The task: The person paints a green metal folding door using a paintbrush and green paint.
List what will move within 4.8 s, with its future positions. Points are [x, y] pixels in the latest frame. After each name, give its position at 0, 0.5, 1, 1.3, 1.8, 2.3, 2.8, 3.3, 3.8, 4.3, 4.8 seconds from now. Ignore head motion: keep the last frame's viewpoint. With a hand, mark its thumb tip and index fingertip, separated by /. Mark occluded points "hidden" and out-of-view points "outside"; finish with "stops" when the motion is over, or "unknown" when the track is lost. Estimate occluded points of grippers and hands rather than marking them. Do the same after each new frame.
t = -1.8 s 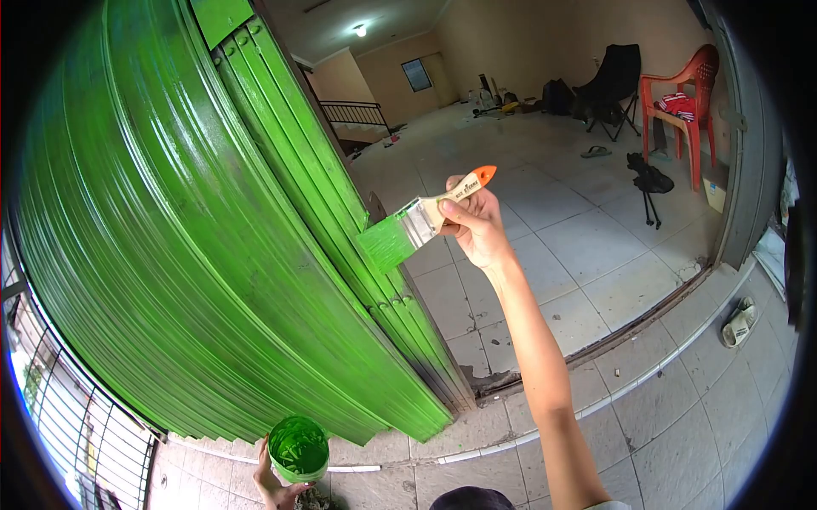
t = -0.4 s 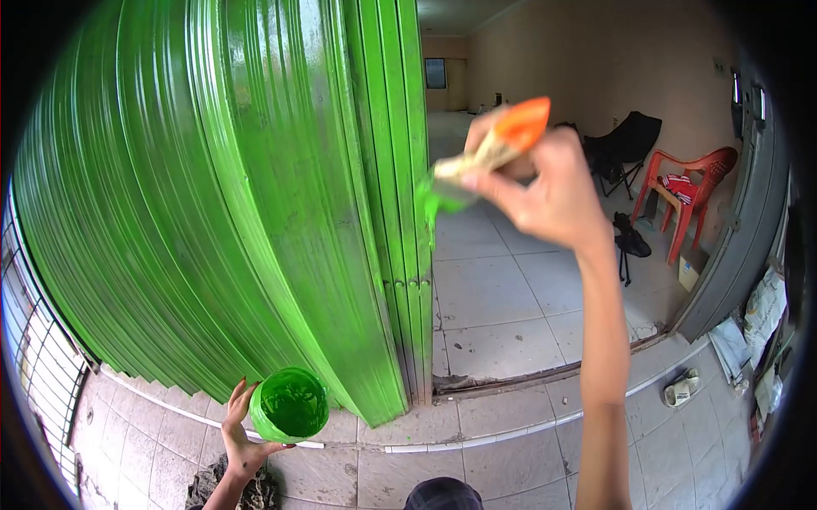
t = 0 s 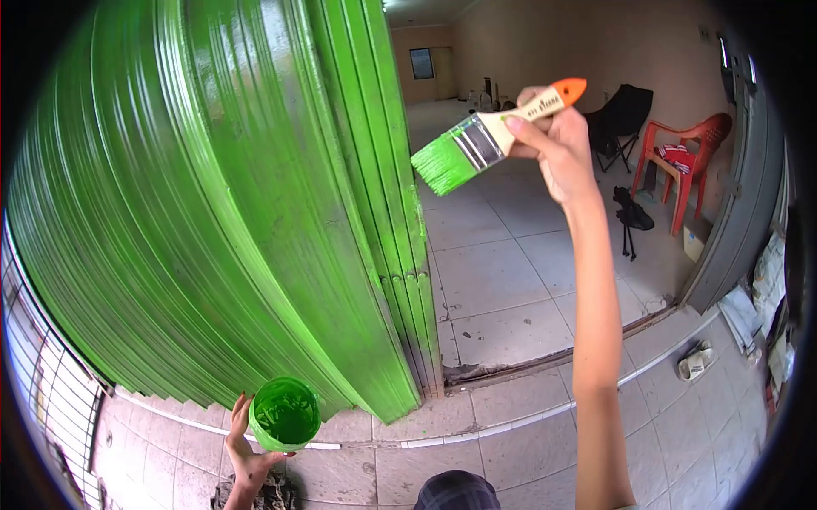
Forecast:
paintbrush with orange-tipped handle: [485, 139] [465, 229] [476, 188] [462, 186] [466, 195] [483, 141] [545, 147] [469, 291] [473, 266] [527, 210] [402, 309]
green plastic paint container: [285, 414] [269, 414] [263, 409] [262, 409] [262, 411] [287, 402] [333, 401] [327, 406] [333, 416] [332, 421] [328, 421]
left hand: [295, 454]/[258, 402] [282, 451]/[254, 410] [273, 446]/[252, 408] [271, 445]/[248, 407] [270, 447]/[247, 410] [299, 439]/[266, 393] [328, 444]/[295, 383] [324, 456]/[287, 391] [329, 466]/[295, 400] [327, 470]/[294, 402] [323, 470]/[289, 401]
right hand: [508, 128]/[512, 108] [491, 220]/[488, 223] [495, 184]/[498, 174] [484, 178]/[486, 168] [494, 185]/[498, 172] [502, 130]/[508, 111] [576, 154]/[604, 136] [490, 292]/[505, 288] [494, 275]/[487, 269] [553, 215]/[564, 216] [408, 325]/[404, 335]

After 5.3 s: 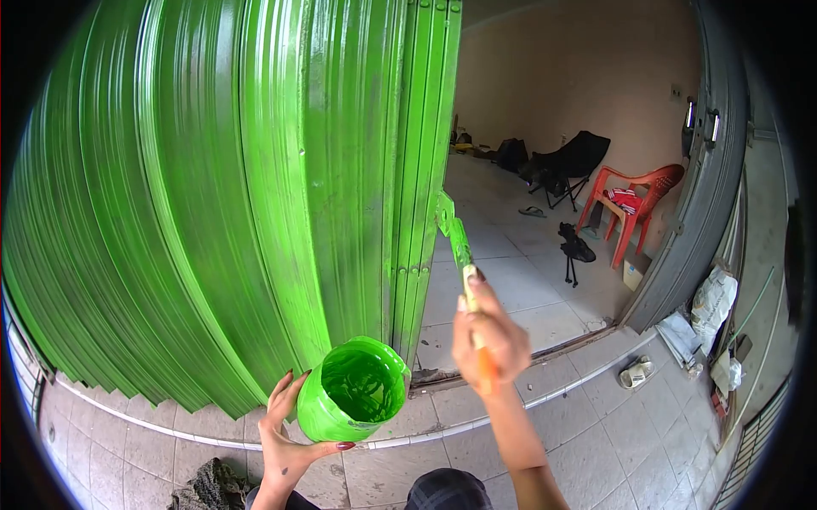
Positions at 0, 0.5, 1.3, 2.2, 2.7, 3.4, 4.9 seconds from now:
paintbrush with orange-tipped handle: [468, 274] [368, 217] [354, 278] [515, 222] [508, 240] [463, 289] [459, 286]
green plastic paint container: [352, 390] [314, 382] [302, 381] [297, 378] [305, 382] [293, 379] [306, 386]
left hand: [353, 446]/[309, 379] [326, 438]/[282, 381] [322, 437]/[284, 387] [322, 433]/[285, 387] [329, 429]/[294, 389] [319, 429]/[281, 389] [326, 436]/[285, 389]
right hand: [461, 301]/[465, 303] [388, 225]/[385, 218] [382, 266]/[385, 260] [531, 224]/[542, 216] [521, 244]/[531, 239] [461, 320]/[467, 325] [459, 310]/[461, 312]

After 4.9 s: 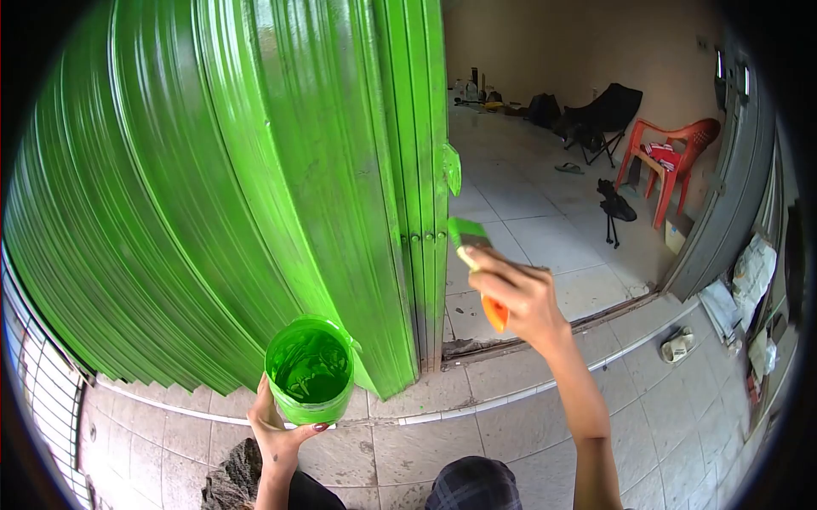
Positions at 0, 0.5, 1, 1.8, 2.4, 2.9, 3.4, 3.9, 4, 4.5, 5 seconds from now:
paintbrush with orange-tipped handle: [474, 255] [445, 329] [446, 303] [467, 355] [496, 408] [558, 266] [517, 248] [486, 222] [490, 243] [528, 233] [491, 259]
green plastic paint container: [310, 371] [292, 375] [296, 371] [311, 376] [323, 383] [332, 381] [327, 379] [267, 389] [269, 390] [264, 388] [296, 381]
left hand: [328, 425]/[291, 375] [317, 430]/[281, 383] [320, 423]/[284, 379] [323, 419]/[274, 366] [310, 397]/[270, 365] [323, 402]/[276, 365] [321, 402]/[276, 363] [283, 413]/[219, 384] [279, 414]/[219, 385] [279, 414]/[215, 383] [305, 404]/[243, 369]
right hand: [475, 283]/[476, 286] [446, 350]/[448, 356] [447, 327]/[452, 336] [477, 366]/[486, 363] [517, 432]/[542, 425] [582, 282]/[575, 275] [534, 256]/[545, 259] [494, 251]/[499, 256] [498, 266]/[503, 272] [531, 262]/[539, 268] [492, 291]/[508, 301]

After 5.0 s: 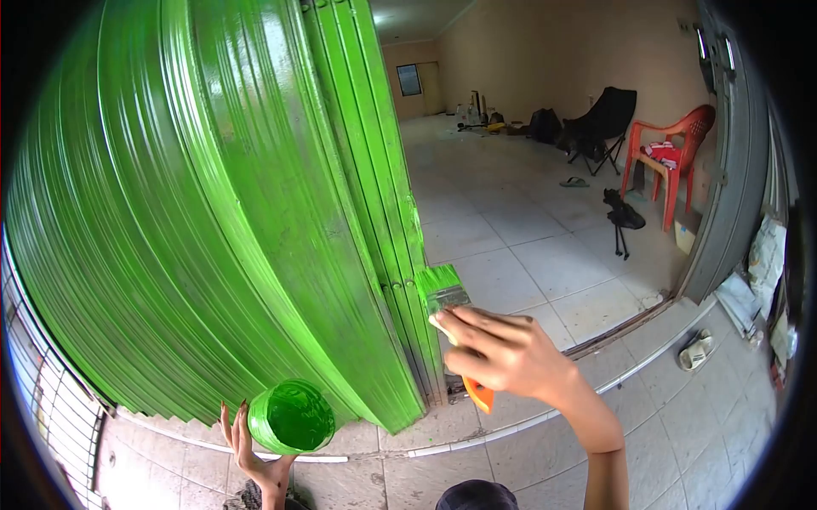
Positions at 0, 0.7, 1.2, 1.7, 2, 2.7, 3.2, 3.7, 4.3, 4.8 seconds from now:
paintbrush with orange-tipped handle: [449, 309] [427, 327] [398, 252] [399, 179] [398, 177] [380, 192] [333, 284] [332, 277] [326, 275] [320, 285]
right hand: [452, 339]/[468, 348] [444, 354]/[454, 361] [425, 291]/[425, 296] [423, 193]/[416, 193] [415, 175]/[427, 169] [401, 181]/[398, 179] [351, 273]/[347, 270] [352, 270]/[348, 261] [345, 268]/[345, 258] [339, 263]/[340, 259]

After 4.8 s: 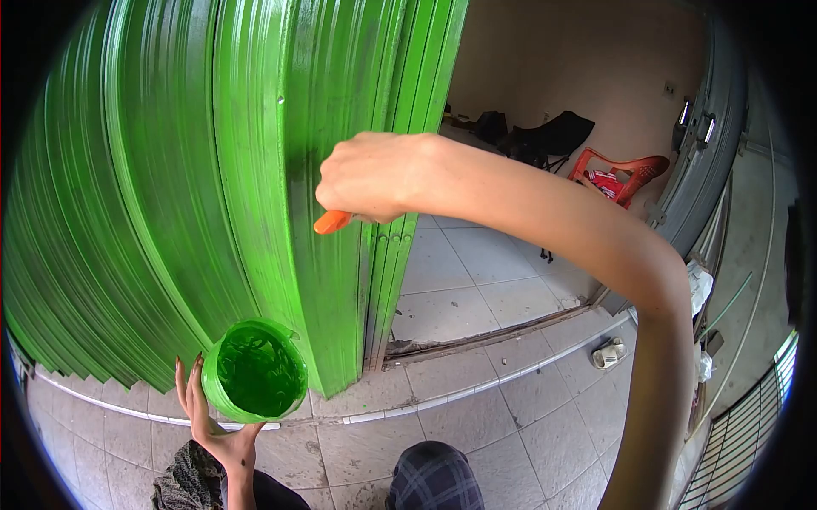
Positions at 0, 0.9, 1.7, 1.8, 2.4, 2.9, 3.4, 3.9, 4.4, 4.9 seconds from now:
paintbrush with orange-tipped handle: [340, 219] [343, 240] [346, 247] [345, 267] [405, 234] [411, 262] [415, 242] [475, 315] [508, 414] [461, 414]
green plastic paint container: [254, 372] hidden [245, 374] [243, 377] [246, 375] [248, 374] [250, 373] [252, 372] [266, 370] [314, 366]
right hand: [368, 200]/[371, 196] [365, 222]/[370, 215] [369, 234]/[377, 229] [366, 257]/[379, 246] [405, 277]/[409, 282] [396, 300]/[402, 299] [421, 294]/[433, 299] [488, 364]/[499, 359] [568, 440]/[571, 411] [466, 419]/[462, 412]

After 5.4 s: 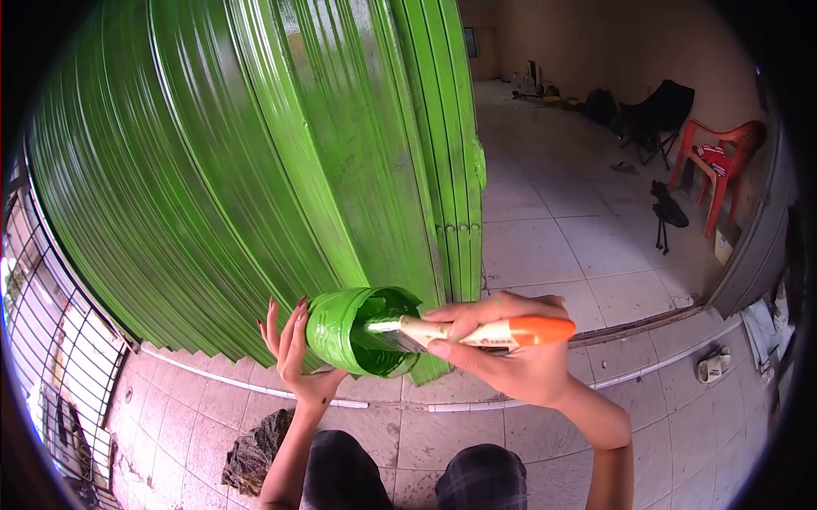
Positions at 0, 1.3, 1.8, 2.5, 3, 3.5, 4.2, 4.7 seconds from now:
paintbrush with orange-tipped handle: [428, 331] [444, 359] [468, 355] [464, 314] [466, 340] [464, 326] [463, 287] [479, 373]
green plastic paint container: [363, 331] [375, 360] [355, 364] [345, 375] [351, 369] [353, 368] stops
left hand: [356, 349]/[306, 308] [373, 396]/[334, 349] [356, 400]/[318, 356] [344, 409]/[309, 363] [349, 407]/[315, 361] [352, 404]/[319, 359] [356, 402]/[324, 355] [359, 400]/[326, 355]
right hand: [438, 347]/[445, 333] [473, 381]/[473, 398] [473, 376]/[473, 388] [465, 342]/[467, 344] [465, 353]/[464, 364] [466, 347]/[468, 353] [470, 313]/[470, 326] [479, 382]/[474, 390]

